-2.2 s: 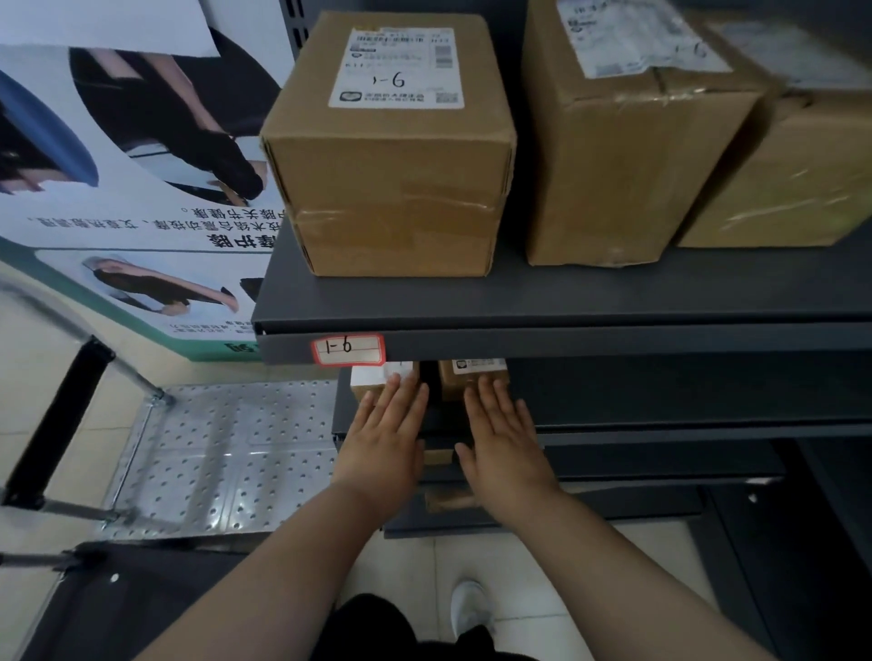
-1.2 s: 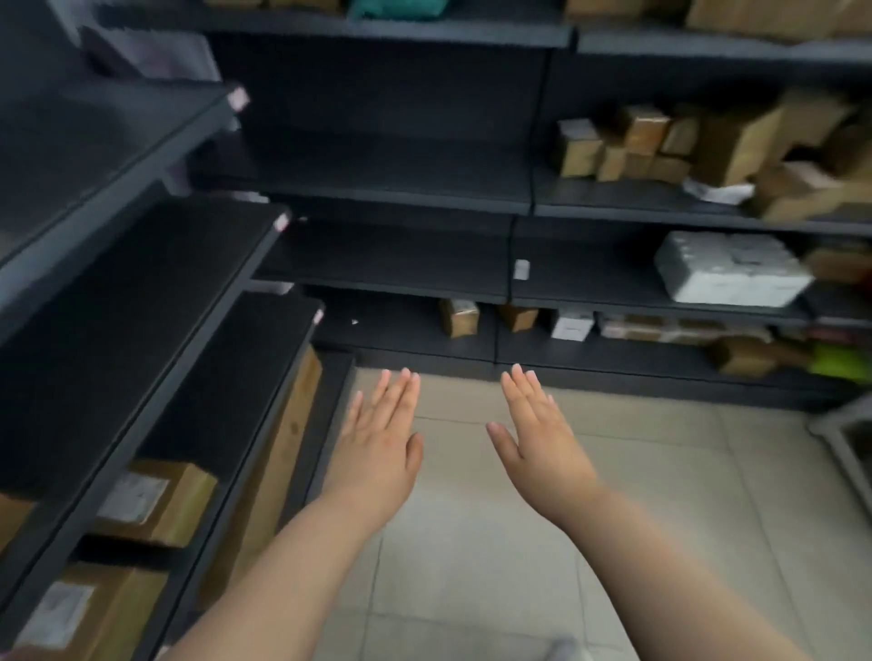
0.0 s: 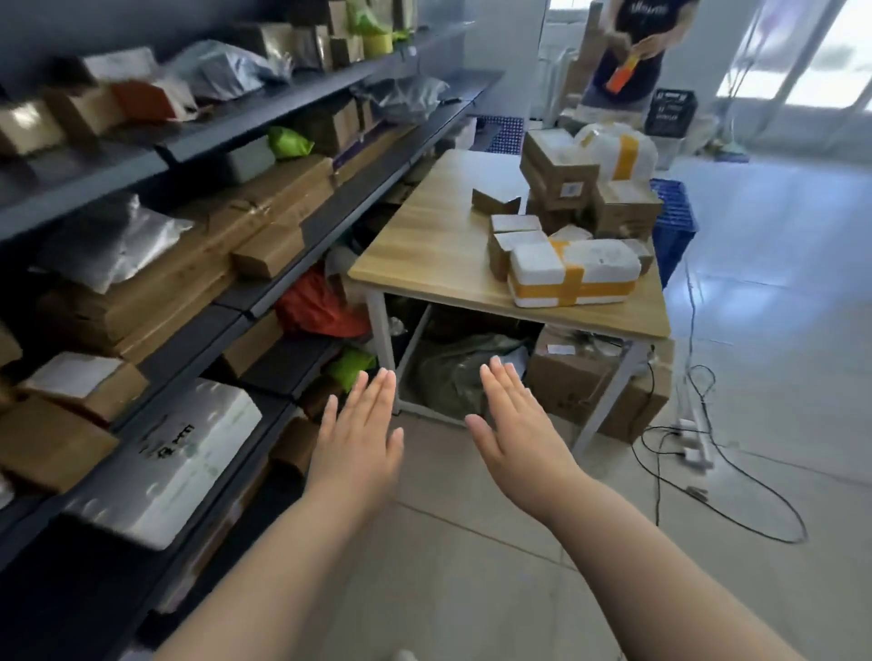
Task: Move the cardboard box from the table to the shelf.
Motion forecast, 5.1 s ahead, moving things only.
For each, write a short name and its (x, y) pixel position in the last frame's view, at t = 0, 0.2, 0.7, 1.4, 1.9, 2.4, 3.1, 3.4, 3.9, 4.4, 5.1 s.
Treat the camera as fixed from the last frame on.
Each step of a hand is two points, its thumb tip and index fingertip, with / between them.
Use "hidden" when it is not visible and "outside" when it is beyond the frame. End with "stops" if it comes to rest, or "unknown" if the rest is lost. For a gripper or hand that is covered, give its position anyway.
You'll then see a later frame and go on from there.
small cardboard box with white label marked 1-7: (515, 251) (515, 251) (515, 251) (515, 251) (500, 251) (451, 239) (445, 237) (457, 243) (453, 246) (450, 218) (394, 245)
small cardboard box with large handwritten 1-7: (515, 225) (515, 225) (515, 225) (515, 225) (515, 225) (511, 223) (505, 238) (499, 242) (491, 252) (491, 222) (436, 237)
left hand: (396, 416)/(381, 359) (417, 366)/(410, 315) (464, 277)/(459, 240) (499, 232)/(502, 215) (477, 235)/(488, 241) (433, 224)/(438, 213) (424, 211)/(435, 210) (446, 215)/(460, 210) (443, 215)/(431, 218) (447, 205)/(445, 206) (416, 233)/(389, 234)
right hand: (468, 409)/(483, 355) (467, 376)/(487, 333) (516, 274)/(533, 254) (539, 227)/(547, 220) (522, 222)/(523, 233) (508, 213)/(513, 204) (518, 233)/(512, 212) (519, 233)/(502, 221) (494, 226)/(524, 234) (482, 211)/(503, 214) (454, 226)/(450, 233)

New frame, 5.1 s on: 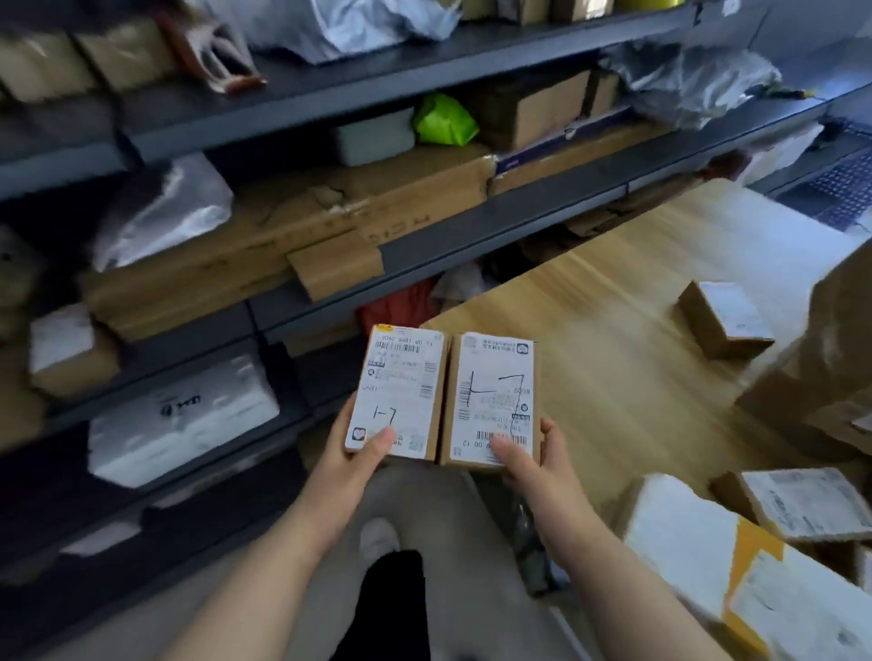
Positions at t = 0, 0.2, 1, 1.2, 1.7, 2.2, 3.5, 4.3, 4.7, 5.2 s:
small cardboard box with white label marked 1-7: (398, 391) (248, 450) hidden hidden hidden hidden hidden hidden hidden hidden
small cardboard box with large handwritten 1-7: (490, 401) (363, 433) hidden hidden hidden hidden hidden hidden hidden hidden
left hand: (394, 428)/(380, 384) (261, 482)/(244, 444) unknown
right hand: (488, 442)/(518, 408) (356, 480)/(405, 425) outside unknown

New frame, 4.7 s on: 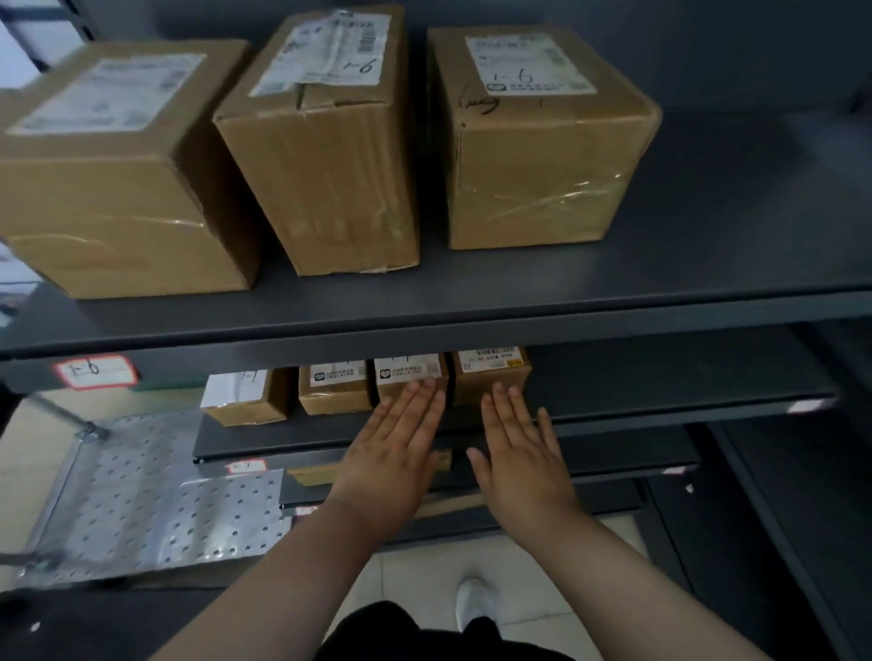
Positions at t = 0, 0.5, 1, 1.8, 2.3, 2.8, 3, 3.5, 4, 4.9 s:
left hand: (435, 451)/(433, 391) (551, 545)/(579, 479) unknown
right hand: (472, 442)/(491, 401) (626, 624)/(673, 595) unknown

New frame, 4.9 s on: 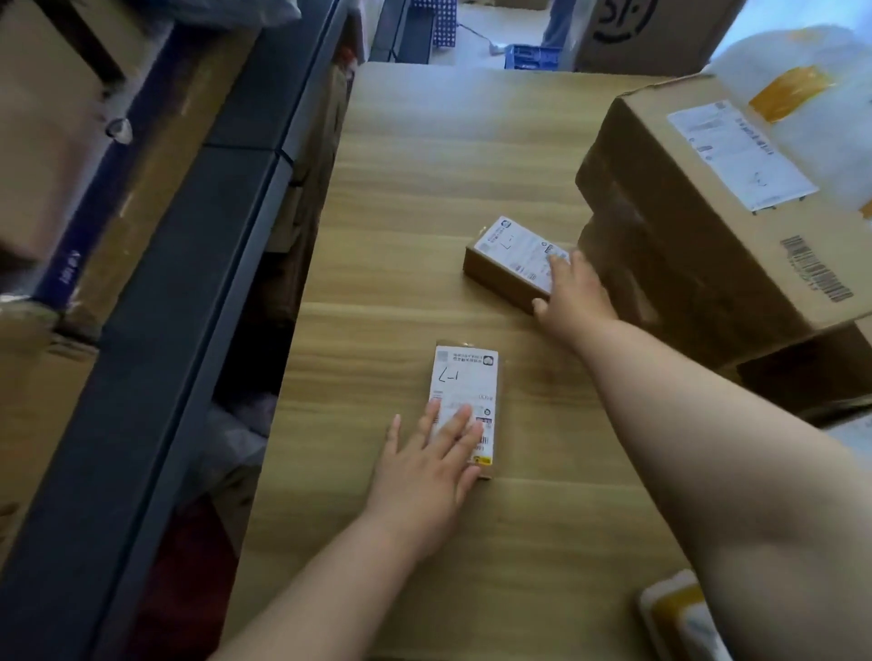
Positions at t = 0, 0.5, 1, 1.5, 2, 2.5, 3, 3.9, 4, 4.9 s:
slim cardboard box with white label marked 1-7: (463, 406) (384, 415) (388, 448) (407, 492) (425, 490) outside hidden hidden hidden hidden
small brown box with white shipping label: (516, 263) (515, 316) (517, 429) (493, 468) (528, 466) (644, 659) hidden hidden hidden hidden
left hand: (479, 460)/(484, 412) (412, 467)/(402, 417) (403, 511)/(400, 487) (377, 510)/(340, 466) (449, 542)/(377, 457) outside unknown
right hand: (534, 297)/(555, 248) (516, 357)/(535, 318) (537, 473)/(489, 401) (494, 484)/(533, 444) (531, 522)/(546, 444) outside/(620, 540) unknown

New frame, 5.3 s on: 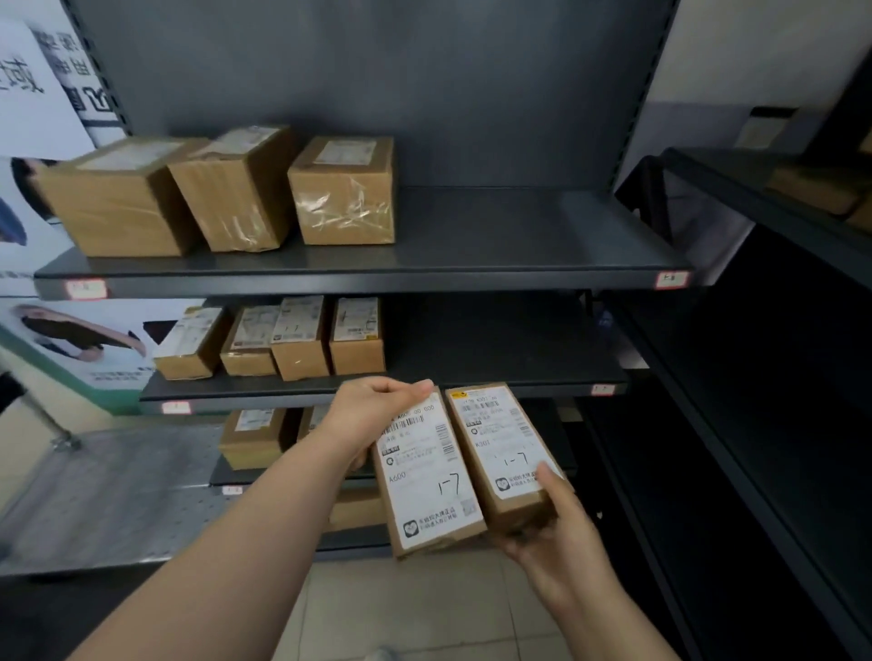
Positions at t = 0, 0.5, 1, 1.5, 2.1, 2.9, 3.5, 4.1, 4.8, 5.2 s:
slim cardboard box with white label marked 1-7: (425, 473) (428, 370) (435, 355) (436, 346) (424, 322) (407, 317) (403, 323) hidden hidden hidden
small brown box with white shipping label: (503, 450) (480, 352) (477, 329) (476, 337) (464, 328) (450, 319) (446, 324) hidden hidden hidden
left hand: (436, 387)/(426, 396) (422, 333)/(422, 330) (422, 342)/(433, 340) (439, 357)/(430, 332) (441, 379)/(434, 348) (437, 365)/(432, 333) (516, 462)/(543, 427) unknown
right hand: (531, 469)/(513, 460) (498, 380)/(492, 384) (482, 341)/(486, 348) (483, 351)/(492, 359) (471, 373)/(476, 344) (453, 371)/(460, 335) (539, 493)/(587, 466) unknown

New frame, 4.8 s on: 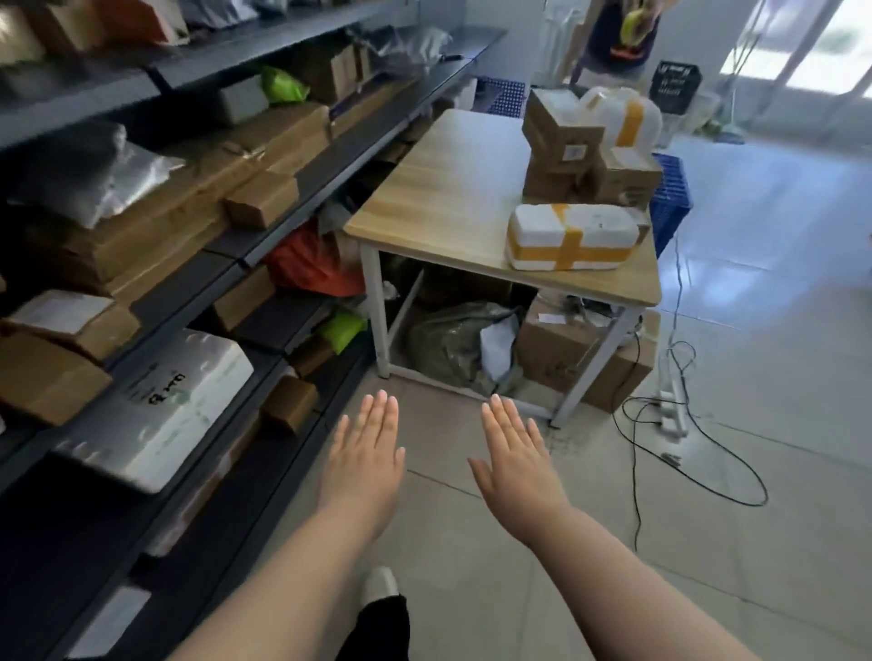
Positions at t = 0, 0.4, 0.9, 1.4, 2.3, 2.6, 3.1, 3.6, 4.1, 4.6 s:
white foam box with yellow tape: (572, 236) (572, 236) (572, 236) (572, 228) (501, 222) (496, 199) (490, 194) stops
flat cardboard box with white label: (638, 219) (638, 219) (638, 219) (638, 219) (638, 219) (638, 219) (638, 219) (622, 219) (578, 181) (400, 179)
left hand: (398, 436)/(383, 388) (441, 308)/(439, 270) (531, 215)/(529, 188) (535, 210)/(523, 191) (454, 216)/(477, 197) (473, 168)/(485, 157) (599, 199)/(595, 177) (609, 232)/(597, 201) (583, 206)/(543, 179) (403, 218)/(374, 194)
right hand: (473, 447)/(488, 394) (509, 335)/(532, 308) (601, 244)/(625, 221) (611, 222)/(630, 206) (550, 201)/(562, 193) (570, 192)/(582, 186) (637, 214)/(651, 209) (640, 229)/(641, 229) (604, 181)/(602, 184) (405, 184)/(402, 178)

